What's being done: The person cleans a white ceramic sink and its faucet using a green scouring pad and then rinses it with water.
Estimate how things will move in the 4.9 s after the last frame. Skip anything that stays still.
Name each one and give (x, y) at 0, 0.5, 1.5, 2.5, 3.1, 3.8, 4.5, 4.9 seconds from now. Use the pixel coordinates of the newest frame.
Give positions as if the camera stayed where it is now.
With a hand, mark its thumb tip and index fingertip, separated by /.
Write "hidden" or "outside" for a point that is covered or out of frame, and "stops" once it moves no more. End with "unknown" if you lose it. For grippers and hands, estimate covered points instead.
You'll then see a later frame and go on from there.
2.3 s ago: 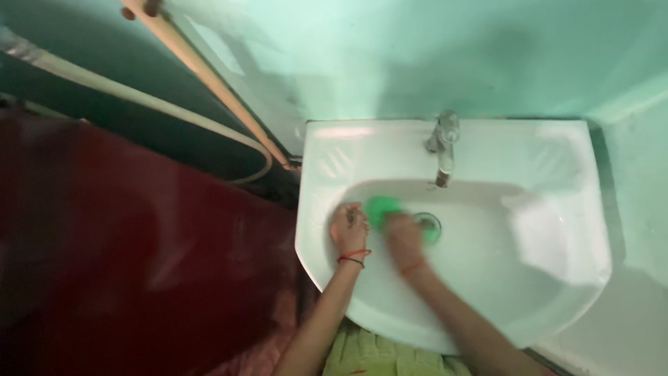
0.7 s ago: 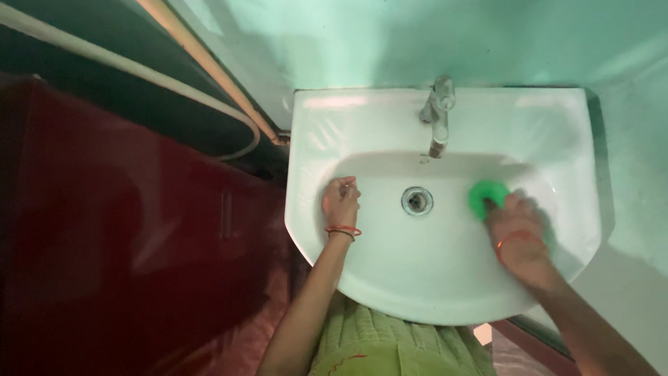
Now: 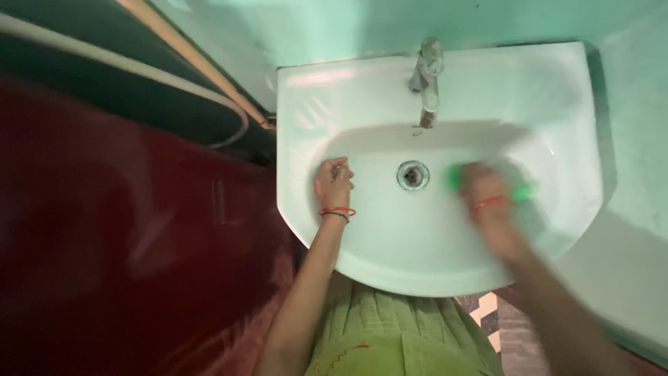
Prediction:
green scouring pad: (486, 183) (512, 178) (378, 266) (407, 254) (437, 281) (428, 236) (426, 198) (495, 178)
left hand: (344, 168)/(345, 163) (344, 167)/(345, 161) (285, 128)/(323, 131) (302, 140)/(325, 138) (328, 156)/(343, 160) (348, 171)/(351, 173) (356, 177)/(355, 177) (357, 181)/(352, 174)
right hand: (462, 185)/(463, 180) (493, 186)/(480, 176) (391, 282)/(361, 264) (406, 268)/(393, 244) (450, 289)/(428, 274) (432, 245)/(424, 232) (437, 217)/(416, 195) (481, 185)/(483, 166)

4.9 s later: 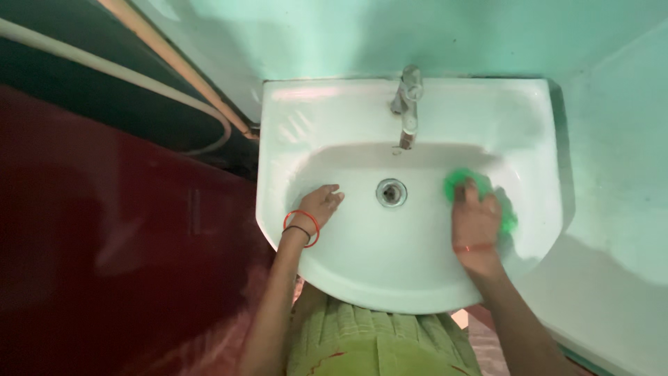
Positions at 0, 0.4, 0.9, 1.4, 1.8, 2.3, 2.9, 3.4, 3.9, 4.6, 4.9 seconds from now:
green scouring pad: (475, 196) (505, 177) (488, 263) (498, 172) (540, 208) (437, 104) (484, 105) (558, 103) (483, 99) (525, 120) (484, 129)
left hand: (342, 194)/(337, 186) (344, 198)/(340, 189) (344, 199)/(340, 189) (344, 201)/(341, 190) (341, 201)/(338, 190) (343, 201)/(339, 190) (344, 201)/(340, 190) (345, 200)/(343, 186) (399, 159)/(395, 100) (319, 176)/(269, 140) (312, 165)/(250, 136)
right hand: (461, 202)/(463, 185) (508, 196)/(487, 180) (494, 283)/(469, 261) (509, 192)/(486, 180) (523, 227)/(535, 201) (421, 135)/(434, 107) (480, 109)/(493, 100) (537, 109)/(552, 92) (479, 112)/(482, 96) (506, 136)/(526, 117) (470, 150)/(485, 124)

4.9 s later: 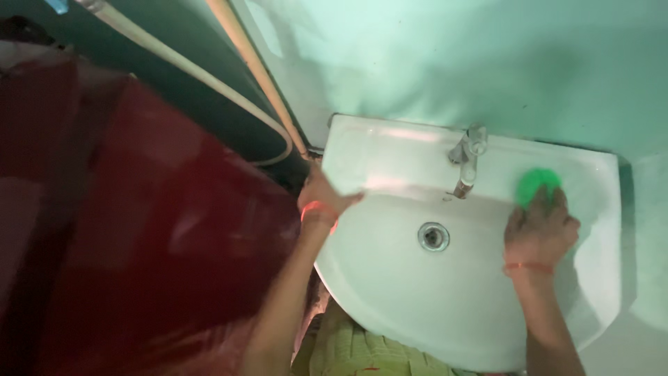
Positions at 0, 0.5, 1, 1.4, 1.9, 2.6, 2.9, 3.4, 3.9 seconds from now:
green scouring pad: (540, 196) (498, 145) (408, 272) (434, 265) stops
left hand: (363, 195)/(311, 158) (347, 164)/(337, 173) (334, 239)/(292, 207) (396, 189)/(379, 139) (486, 203)/(482, 208) (426, 211)/(426, 219) (441, 200)/(449, 205) (413, 183)/(418, 189) (448, 222)/(443, 218)
right hand: (521, 213)/(541, 192) (486, 175)/(491, 152) (421, 279)/(412, 258) (462, 123)/(467, 113) (457, 138)/(453, 126) (461, 198)/(448, 201) (531, 173)/(525, 168) (496, 153)/(503, 139) (475, 149)/(480, 124)

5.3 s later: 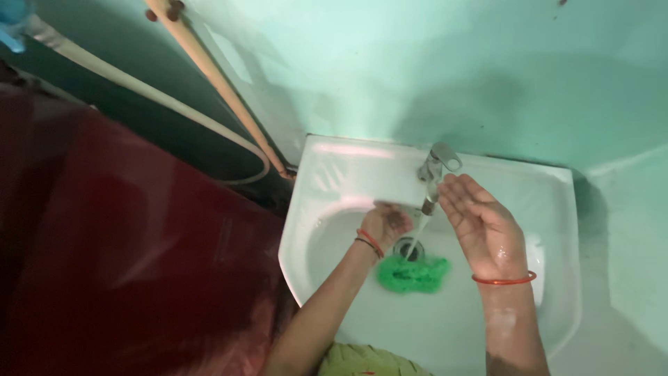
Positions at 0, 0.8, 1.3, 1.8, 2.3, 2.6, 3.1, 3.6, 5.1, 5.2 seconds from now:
left hand: (395, 208)/(400, 211) (442, 196)/(444, 178) (451, 212)/(462, 176) (390, 191)/(360, 155) (396, 191)/(386, 159) (403, 189)/(400, 153) (382, 179)/(369, 151) (363, 174)/(353, 143) (399, 185)/(402, 157) (399, 186)/(404, 159)
right hand: (471, 207)/(463, 180) (467, 207)/(462, 202) (500, 193)/(488, 178) (445, 207)/(435, 194) (416, 210)/(409, 197) (416, 195)/(406, 183) (409, 193)/(400, 181) (442, 216)/(435, 207) (569, 142)/(560, 133) (586, 62)/(562, 55)

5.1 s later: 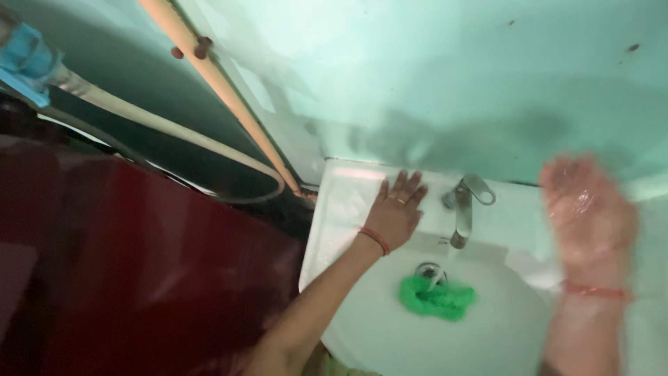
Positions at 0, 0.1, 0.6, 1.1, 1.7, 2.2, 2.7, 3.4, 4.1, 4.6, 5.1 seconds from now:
right hand: (606, 179)/(596, 170) (630, 107)/(601, 96) (537, 210)/(523, 212) (514, 229)/(502, 224) (642, 164)/(626, 167) (460, 254)/(454, 250) outside (467, 251)/(460, 243) (425, 90)/(415, 75) (443, 257)/(436, 254) (550, 160)/(540, 145)

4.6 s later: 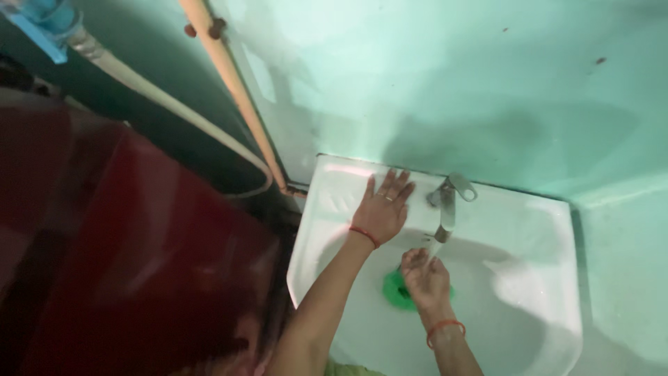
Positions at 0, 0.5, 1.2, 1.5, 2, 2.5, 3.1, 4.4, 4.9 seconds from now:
left hand: (406, 209)/(412, 186) (405, 209)/(409, 185) (402, 208)/(407, 185) (405, 215)/(410, 184) (413, 213)/(396, 185) (425, 227)/(403, 192) (489, 253)/(477, 210) (531, 249)/(513, 205) (543, 315)/(551, 297)
right hand: (430, 253)/(423, 250) (535, 160)/(526, 147) (343, 133)/(334, 127) (405, 196)/(392, 191) (460, 228)/(453, 210) (461, 222)/(453, 203) (532, 263)/(525, 245) (584, 252)/(557, 240) (598, 257)/(572, 235)

